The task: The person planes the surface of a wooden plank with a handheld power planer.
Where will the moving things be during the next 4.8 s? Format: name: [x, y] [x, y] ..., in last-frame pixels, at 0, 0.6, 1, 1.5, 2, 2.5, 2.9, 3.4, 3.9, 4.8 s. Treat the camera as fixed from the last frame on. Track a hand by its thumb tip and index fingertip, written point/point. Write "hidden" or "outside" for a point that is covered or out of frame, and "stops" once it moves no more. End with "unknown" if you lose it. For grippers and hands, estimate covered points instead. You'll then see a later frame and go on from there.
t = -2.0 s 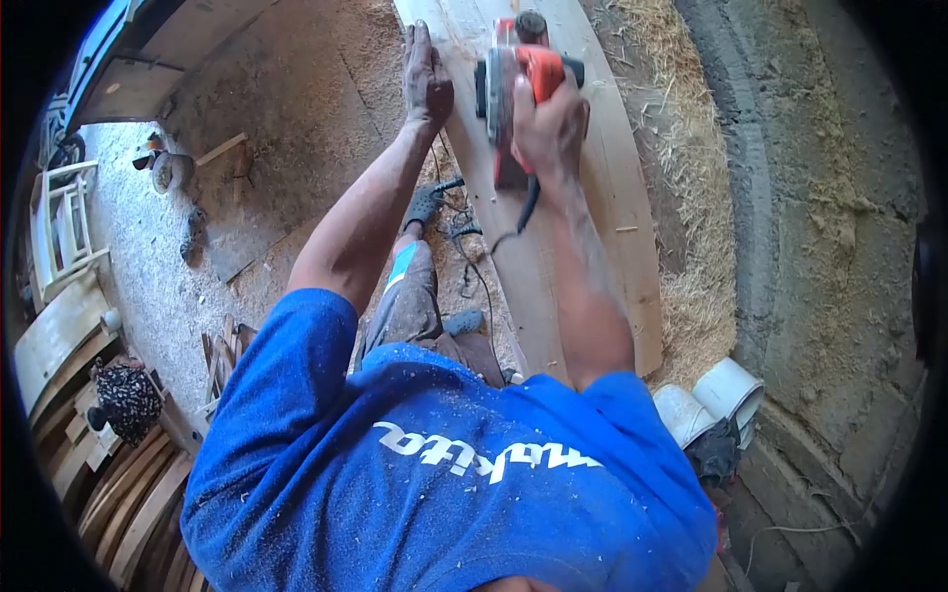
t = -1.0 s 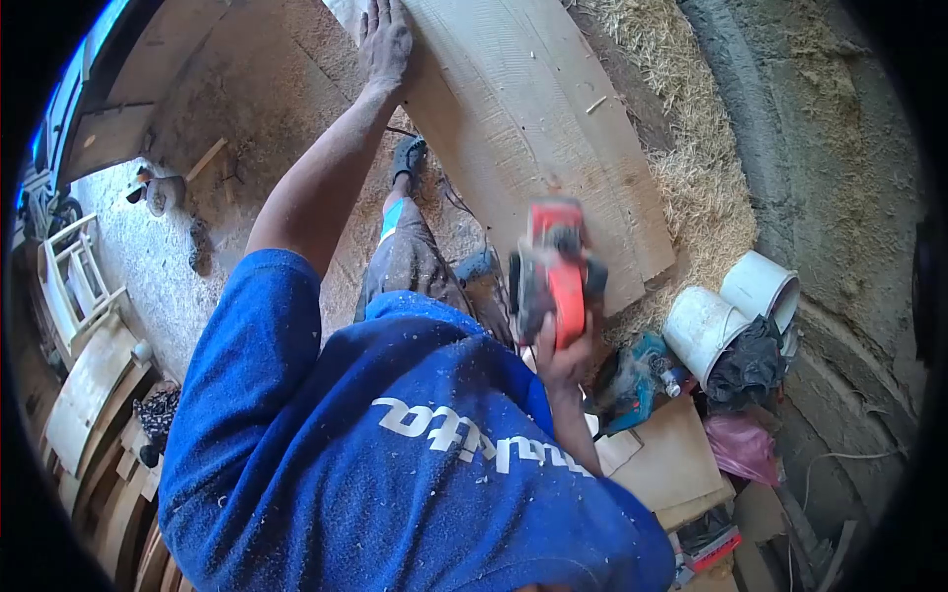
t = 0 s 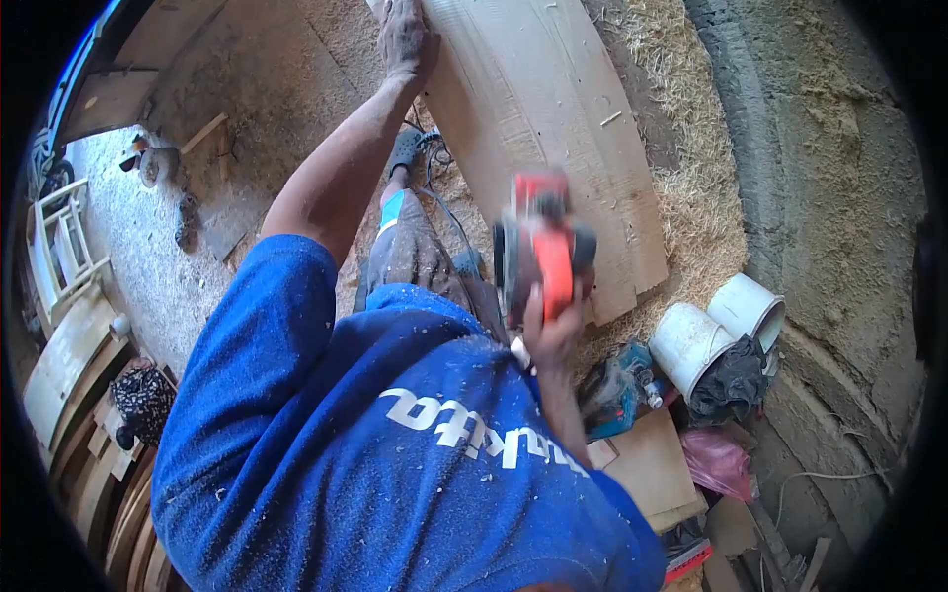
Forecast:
red and grey power planer: [542, 255] [505, 37] outside [573, 242] [597, 120] outside [570, 230] [554, 135] outside [578, 32]
wide pale wooden plank: [526, 104] [510, 77] [466, 34] [520, 87] [520, 70] [521, 52] [533, 92] [511, 46] outside outside
left hand: [419, 11]/outside [408, 9]/outside [403, 10]/outside [465, 11]/outside unknown
right hand: [535, 287]/[552, 273] [506, 28]/[522, 16] outside [568, 281]/[585, 267] [601, 131]/[615, 115] outside [563, 269]/[578, 251] [549, 153]/[573, 132] outside [591, 40]/[605, 27]

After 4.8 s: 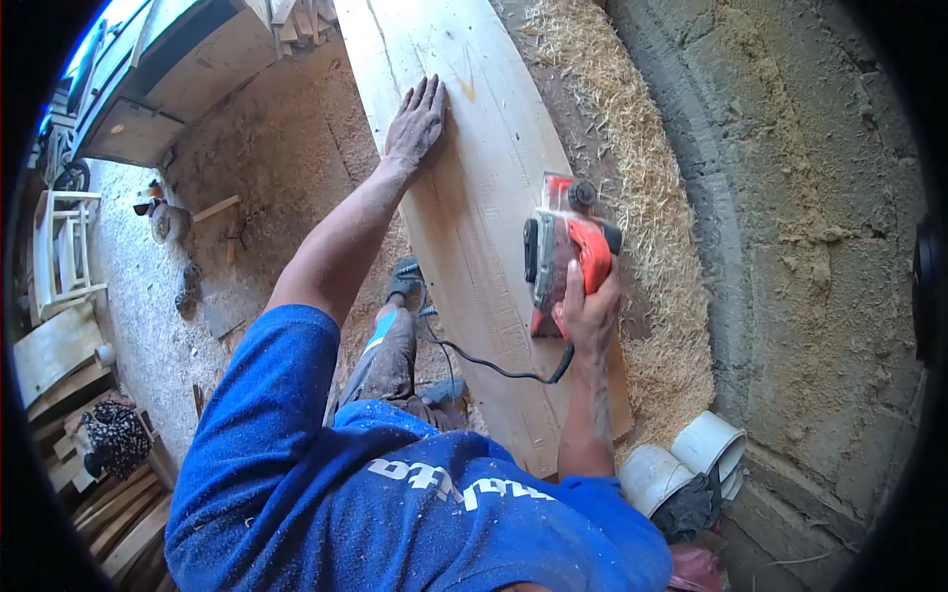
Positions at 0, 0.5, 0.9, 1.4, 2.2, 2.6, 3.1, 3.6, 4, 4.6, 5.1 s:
red and grey power planer: [569, 255] [502, 34] [464, 13] [450, 243] [411, 11] [462, 178] [539, 318] [554, 415] [576, 462] [615, 506] [567, 537]
wide pale wooden plank: [481, 170] [455, 108] [422, 85] [427, 75] [390, 71] [445, 100] [445, 100] [497, 146] [476, 200] [497, 189] [616, 152]
left hand: [444, 109]/[438, 80] [443, 105]/[434, 78] [393, 80]/[394, 62] [356, 34]/[349, 24] [335, 38]/[336, 29] [375, 70]/[376, 80] [431, 18]/[417, 29] [563, 175]/[578, 143] [523, 185]/[533, 141] [427, 145]/[444, 160] [589, 109]/[580, 113]
right hand: [579, 266]/[594, 247] [507, 7]/[510, 4] outside [439, 290]/[465, 272] outside [481, 181]/[486, 177] [558, 336]/[574, 321] [563, 438]/[568, 433] [570, 480]/[583, 477] [611, 530]/[620, 515] [561, 567]/[579, 561]

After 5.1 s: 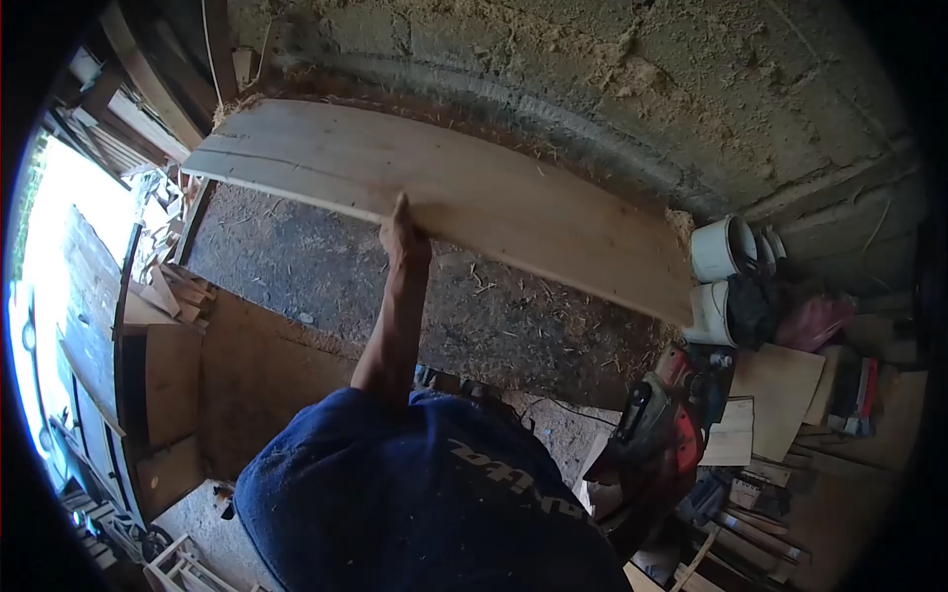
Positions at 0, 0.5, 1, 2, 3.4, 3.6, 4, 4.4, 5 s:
red and grey power planer: [659, 426] [653, 391] [584, 376] [576, 314] [612, 313] [598, 325] [606, 402] [528, 466] [490, 477]
wide pale wooden plank: [444, 192] [350, 274] [331, 264] [351, 278] [341, 277] stops
small white bottle: hidden hidden hidden hidden [721, 359] [731, 363] [765, 360] [666, 429] [447, 492]
left hand: [402, 192]/[401, 193] [260, 293]/[273, 280] [201, 276]/[205, 299] [436, 262]/[422, 227] [625, 330]/[597, 313] [622, 318]/[597, 301] [563, 403]/[572, 388] [538, 504]/[554, 506] [495, 524]/[502, 508]
right hand: [671, 447]/[687, 430] [672, 419]/[677, 404] [604, 394]/[612, 371] [586, 314]/[589, 321] [717, 357]/[729, 343] [727, 362]/[739, 350] [756, 368]/[764, 352] [650, 442]/[678, 410] [493, 471]/[437, 499]

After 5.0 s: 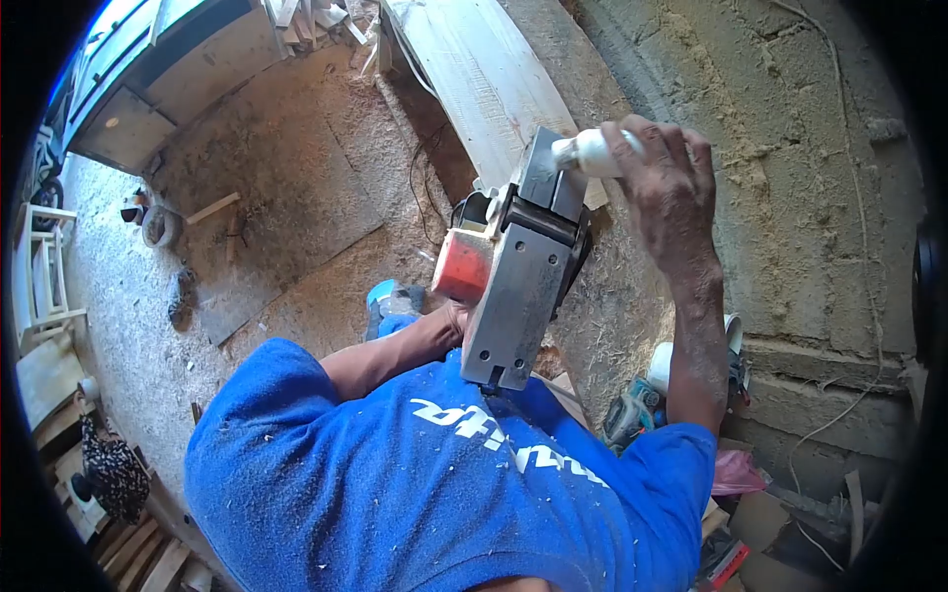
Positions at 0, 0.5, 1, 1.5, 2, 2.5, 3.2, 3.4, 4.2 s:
red and grey power planer: [518, 263] [527, 254] [525, 248] [521, 249] [535, 245] [575, 279] [565, 291] [568, 288] [557, 273]
small white bottle: [595, 151] [632, 167] [618, 230] [578, 268] [668, 366] [672, 456] [659, 442] stops
left hand: [468, 326]/[483, 320] [532, 285]/[544, 289] [508, 296]/[522, 299] [494, 307]/[508, 310] [492, 325]/[499, 318] [549, 354]/[555, 349] [585, 464]/[585, 467] [576, 479]/[575, 484] [572, 459]/[570, 467]
right hand: [623, 181]/[607, 132] [641, 199]/[641, 151] [623, 253]/[637, 204] [603, 283]/[595, 241] [658, 373]/[674, 354] [658, 451]/[670, 457] [637, 453]/[650, 453] [639, 451]/[652, 448] [674, 398]/[679, 392]

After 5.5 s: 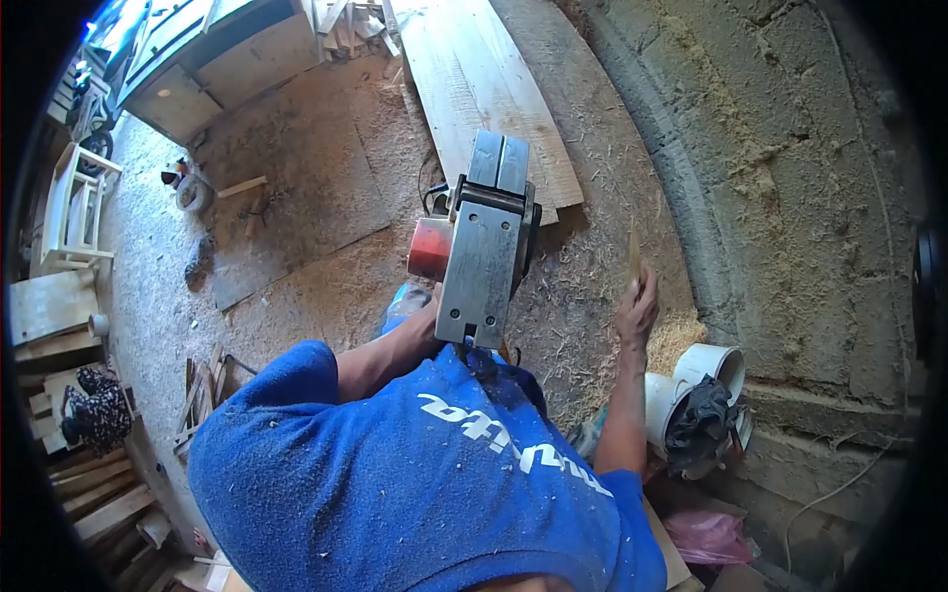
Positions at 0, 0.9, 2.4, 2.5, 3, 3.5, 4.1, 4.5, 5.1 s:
red and grey power planer: [481, 241] [476, 244] [469, 213] [470, 214] [526, 254] [516, 271] [547, 309] [551, 317] [558, 315]
thin wooden stick: [635, 259] [520, 156] [583, 292] [607, 332] hidden hidden hidden hidden hidden
left hand: [491, 280]/[503, 290] [452, 234]/[462, 243] [431, 206]/[433, 216] [440, 201]/[438, 213] [525, 240]/[535, 232] [534, 272]/[534, 251] [591, 321]/[569, 321] [539, 341]/[537, 342] [324, 363]/[323, 373]
right hand: [633, 280]/[640, 266] [557, 197]/[530, 162] [578, 324]/[577, 298] [594, 360]/[604, 342] [549, 301]/[560, 283] [548, 317]/[554, 295] [563, 333]/[570, 318] [572, 322]/[577, 309] [570, 295]/[571, 290]

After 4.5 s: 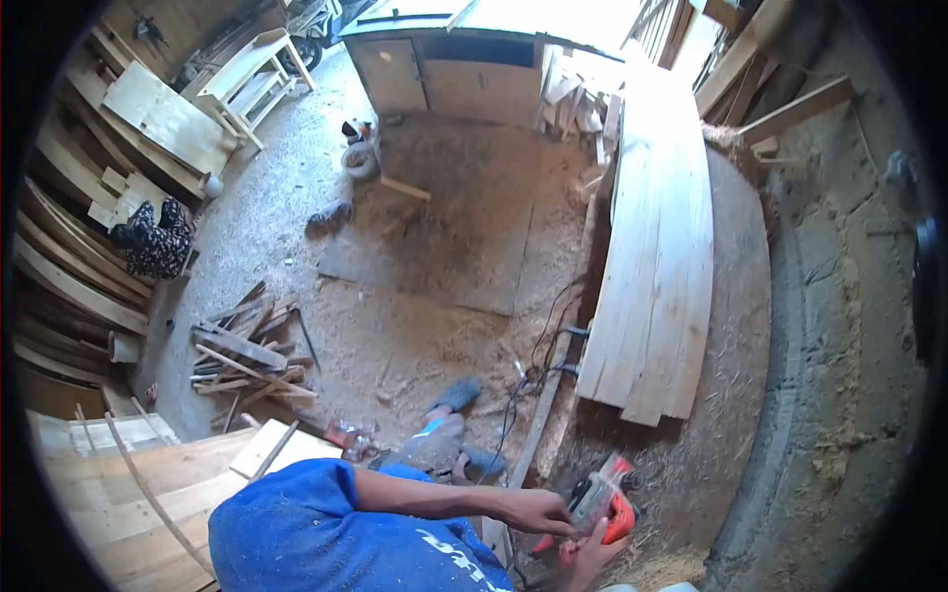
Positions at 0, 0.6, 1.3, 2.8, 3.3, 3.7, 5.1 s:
red and grey power planer: [595, 511] [602, 511] [628, 495] [603, 510] [616, 452] [588, 428] [643, 233]
wide pale wooden plank: [656, 252] [656, 252] [656, 252] [656, 252] [656, 252] [648, 309] [669, 274]
left hand: [573, 531]/[569, 526] [375, 396]/[368, 402] [396, 418]/[404, 434] [615, 516]/[643, 517] [610, 470]/[631, 477] [619, 196]/[632, 186] [587, 186]/[578, 178]
right hand: [608, 521]/[619, 512] [624, 502]/[627, 497] [654, 482]/[647, 492] [594, 526]/[604, 526] [593, 475]/[615, 463] [567, 451]/[589, 451] [647, 217]/[659, 221]

